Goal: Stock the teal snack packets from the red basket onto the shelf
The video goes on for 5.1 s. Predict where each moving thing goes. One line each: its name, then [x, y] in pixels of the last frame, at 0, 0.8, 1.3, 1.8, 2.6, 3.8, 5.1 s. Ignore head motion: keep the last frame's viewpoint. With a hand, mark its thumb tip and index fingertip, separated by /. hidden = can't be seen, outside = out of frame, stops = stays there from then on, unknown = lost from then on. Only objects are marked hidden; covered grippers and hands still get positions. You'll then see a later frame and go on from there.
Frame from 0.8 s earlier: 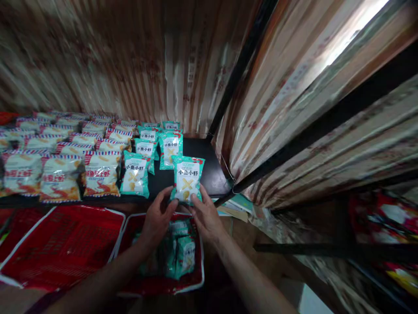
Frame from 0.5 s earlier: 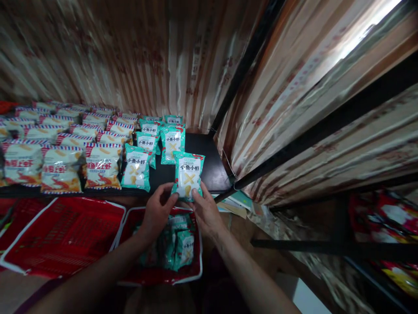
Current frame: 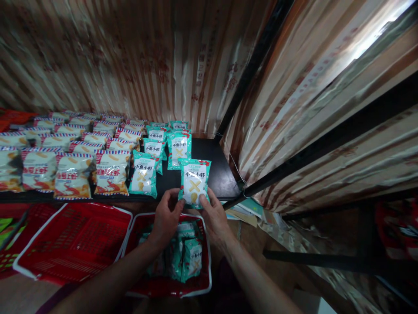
teal snack packet: [194, 182] [187, 160] [182, 158] stops
left hand: [184, 199]/[181, 192] [179, 185]/[175, 171] [177, 184]/[173, 169] [177, 183]/[175, 170] [177, 183]/[173, 167] [177, 184]/[172, 167] unknown
right hand: [202, 194]/[199, 184] [190, 172]/[193, 163] [188, 170]/[190, 162] [189, 170]/[190, 163] [187, 173]/[189, 165] [185, 173]/[192, 163] [188, 247]/[180, 237]

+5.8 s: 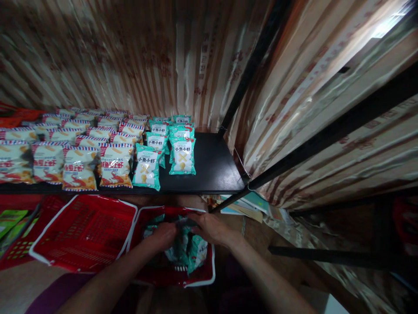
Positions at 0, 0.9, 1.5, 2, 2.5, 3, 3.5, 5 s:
teal snack packet: [185, 226] [187, 191] [189, 176] [178, 182] [175, 183] [179, 177] stops
left hand: [180, 240]/[181, 236] [170, 177]/[161, 185] [162, 172]/[163, 171] [157, 169]/[155, 167] [160, 168]/[158, 169] [178, 178]/[176, 169] [176, 173]/[170, 167] [174, 175]/[169, 167]
right hand: [194, 230]/[187, 222] [211, 189]/[198, 183] [202, 176]/[195, 173] [196, 187]/[190, 180] [190, 194]/[183, 186] [194, 188]/[188, 183] [193, 193]/[193, 189] [197, 193]/[191, 179]

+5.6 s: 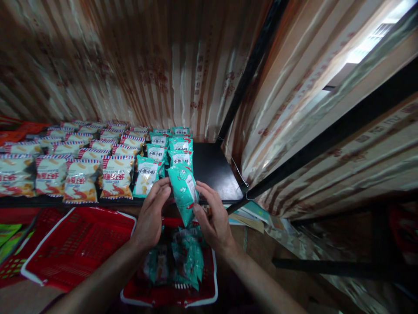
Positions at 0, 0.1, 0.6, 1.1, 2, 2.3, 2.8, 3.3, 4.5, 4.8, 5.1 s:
teal snack packet: [184, 191] [185, 191] [190, 185] [193, 185] [177, 193] [177, 194] [176, 197] [176, 197] [173, 192] [175, 192] [183, 195]
left hand: [169, 185]/[174, 180] [168, 186]/[175, 179] [172, 196]/[184, 191] [169, 187]/[168, 179] [165, 182]/[160, 181] [164, 182]/[158, 183] [162, 181]/[156, 185] [163, 181]/[162, 185] [175, 188]/[169, 183] [178, 189]/[172, 181] [187, 194]/[177, 180]
right hand: [196, 206]/[194, 188] [195, 208]/[196, 186] [190, 209]/[195, 182] [200, 201]/[199, 187] [180, 221]/[179, 205] [176, 222]/[175, 214] [174, 225]/[174, 214] [175, 226]/[174, 217] [191, 207]/[189, 214] [190, 211]/[188, 202] [192, 213]/[191, 205]

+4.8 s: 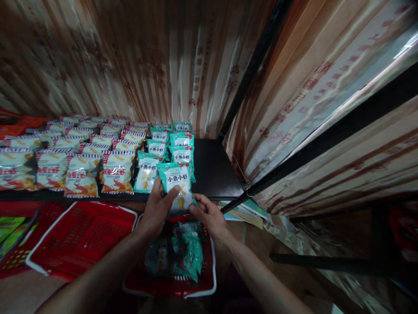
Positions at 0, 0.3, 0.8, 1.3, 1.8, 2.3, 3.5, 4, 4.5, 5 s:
teal snack packet: [176, 188] [184, 191] [200, 182] [200, 181] [207, 182] [208, 181] [230, 195] [213, 141] [208, 136] [203, 137]
left hand: [180, 185]/[173, 176] [189, 190]/[178, 176] [202, 194]/[186, 177] [199, 191]/[190, 176] [206, 194]/[198, 182] [204, 195]/[197, 181] [219, 206]/[212, 187] [210, 154]/[201, 146] [206, 146]/[201, 142] [204, 147]/[200, 143]
right hand: [191, 207]/[189, 198] [193, 208]/[192, 200] [206, 198]/[205, 193] [206, 197]/[206, 192] [213, 194]/[211, 187] [213, 191]/[212, 185] [233, 208]/[228, 199] [214, 148]/[214, 145] unknown

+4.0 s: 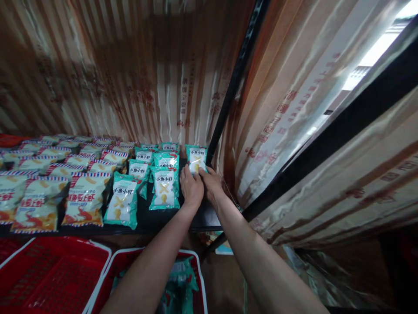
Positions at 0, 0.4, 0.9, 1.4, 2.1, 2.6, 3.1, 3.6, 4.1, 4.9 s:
teal snack packet: [197, 160] [193, 155] [189, 156] [189, 156] [187, 159] stops
teal snack packet: hidden hidden hidden hidden hidden hidden [170, 313] [169, 295] [181, 282] [172, 279]
left hand: [193, 174]/[186, 165] [192, 165]/[187, 162] [190, 166]/[186, 163] [191, 168]/[188, 164] [180, 277]/[182, 271] unknown

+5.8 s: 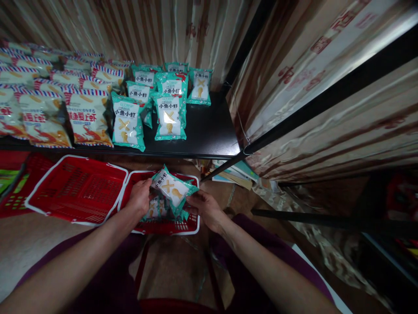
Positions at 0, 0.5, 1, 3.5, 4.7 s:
teal snack packet: [172, 189] [176, 189] [174, 187] [179, 142] [179, 136]
left hand: [155, 175]/[151, 181] [158, 177]/[156, 180] [158, 172]/[155, 177] [147, 116]/[147, 112] [160, 119]/[151, 104]
right hand: [188, 197]/[189, 195] [188, 197]/[188, 195] [187, 194]/[187, 194] [202, 151]/[191, 150] [202, 149]/[193, 151]

